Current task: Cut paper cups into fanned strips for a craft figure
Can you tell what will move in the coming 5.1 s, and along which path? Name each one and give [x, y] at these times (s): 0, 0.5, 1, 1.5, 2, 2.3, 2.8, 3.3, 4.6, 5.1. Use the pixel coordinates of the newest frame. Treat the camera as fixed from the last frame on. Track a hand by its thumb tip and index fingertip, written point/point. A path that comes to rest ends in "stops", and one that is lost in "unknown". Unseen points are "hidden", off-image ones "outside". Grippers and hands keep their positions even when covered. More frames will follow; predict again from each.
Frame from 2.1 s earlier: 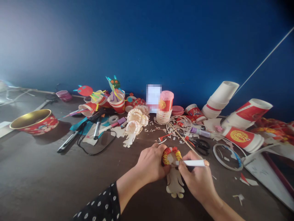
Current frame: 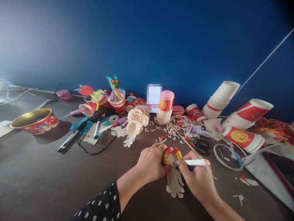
paper doll with red and yellow curled hair: [174, 171] [174, 171] [174, 171] [174, 171] [174, 171] [174, 171] [173, 167] [173, 167] [173, 158] [175, 160]
white marker with orange end: [193, 162] [196, 164] [193, 163] [193, 163] [193, 162] [197, 163] [213, 161] [192, 159] [199, 158] [200, 159]
right hand: [181, 160]/[185, 166] [183, 160]/[185, 167] [180, 160]/[184, 166] [180, 160]/[185, 167] [181, 160]/[185, 166] [183, 159]/[187, 166] [202, 148]/[198, 145] [181, 155]/[183, 151] [185, 153]/[188, 148] [185, 153]/[188, 149]

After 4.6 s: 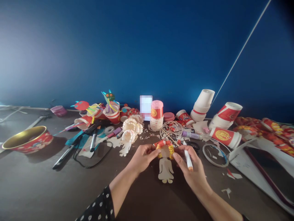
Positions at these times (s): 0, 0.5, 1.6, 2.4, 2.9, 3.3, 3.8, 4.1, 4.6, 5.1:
paper doll with red and yellow curled hair: [165, 161] [167, 163] [167, 161] [164, 159] [165, 160] [166, 162] [167, 161] [165, 159] [157, 151] [134, 141]
left hand: [162, 149]/[160, 155] [165, 152]/[163, 156] [164, 151]/[164, 156] [161, 150]/[159, 155] [162, 149]/[161, 155] [163, 150]/[162, 156] [164, 150]/[164, 155] [162, 148]/[160, 155] [154, 141]/[154, 146] [131, 130]/[129, 136]

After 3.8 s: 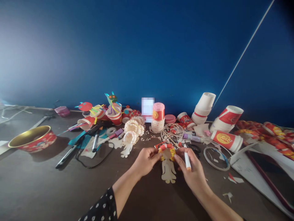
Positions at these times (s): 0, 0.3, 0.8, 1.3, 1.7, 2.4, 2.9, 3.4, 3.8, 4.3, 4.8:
paper doll with red and yellow curled hair: [168, 163] [166, 161] [159, 153] [136, 142] [126, 140] [126, 143] [126, 145] [131, 144] [132, 145] [131, 147] [130, 147]
left hand: [165, 152]/[165, 157] [163, 150]/[161, 157] [155, 143]/[155, 147] [133, 132]/[131, 138] [122, 132]/[119, 137] [122, 133]/[117, 139] [124, 134]/[118, 139] [128, 134]/[123, 142] [127, 134]/[123, 142] [126, 133]/[121, 141] unknown

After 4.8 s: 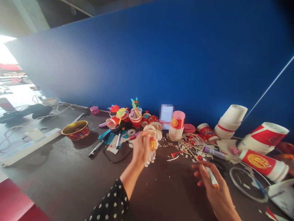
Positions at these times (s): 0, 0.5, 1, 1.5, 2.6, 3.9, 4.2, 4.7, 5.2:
white marker with orange end: [211, 176] [207, 174] [205, 172] [202, 175] [201, 174] [201, 157] [207, 151] [206, 152] [203, 150]
right hand: [200, 167]/[198, 163] [203, 168]/[199, 170] [206, 168]/[201, 168] [201, 170]/[198, 175] [199, 169]/[201, 176] [213, 161]/[213, 163] [213, 161]/[216, 160] [210, 159]/[210, 159] [208, 158]/[207, 155]

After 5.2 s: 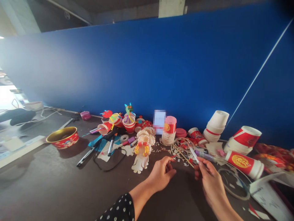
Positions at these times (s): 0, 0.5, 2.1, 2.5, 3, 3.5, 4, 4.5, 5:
red and white paper cup with gold emblem: [170, 126] [170, 126] [170, 127] [168, 128] [168, 129] [168, 129] [175, 122] [192, 144] [184, 149]
pink round paper piece: [171, 119] [171, 119] [172, 120] [170, 121] [169, 123] [170, 122] [183, 116] [201, 141] [193, 146]
left hand: [175, 172]/[175, 163] [175, 172]/[176, 163] [172, 167]/[173, 158] [168, 154]/[163, 142] unknown
right hand: [197, 161]/[197, 158] [193, 158]/[192, 162] [169, 125]/[174, 116] [166, 126]/[170, 118] [166, 126]/[169, 120] [167, 125]/[170, 118] [178, 120]/[185, 112] [194, 143]/[202, 136] [188, 148]/[193, 142]

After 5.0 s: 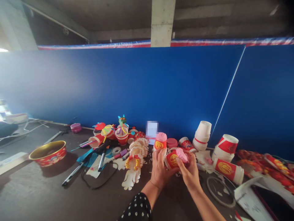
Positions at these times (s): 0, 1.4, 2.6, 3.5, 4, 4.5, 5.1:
red and white paper cup with gold emblem: [175, 159] [170, 163] [173, 167] [172, 166] [171, 164] stops
pink round paper piece: [182, 155] [173, 156] [183, 148] [171, 142] stops
black-handled scissors: hidden hidden hidden hidden [194, 178] [196, 179] [202, 184]
left hand: [177, 167]/[165, 148] [174, 167]/[168, 154] [176, 168]/[173, 157] [175, 167]/[173, 157] [174, 165]/[172, 157] [173, 164]/[172, 160] [169, 160]/[172, 157]
right hand: [178, 158]/[183, 152] [180, 160]/[177, 154] [188, 149]/[188, 148] [173, 142]/[173, 139] [191, 143]/[190, 144] [201, 183]/[197, 179] [211, 190]/[210, 190]

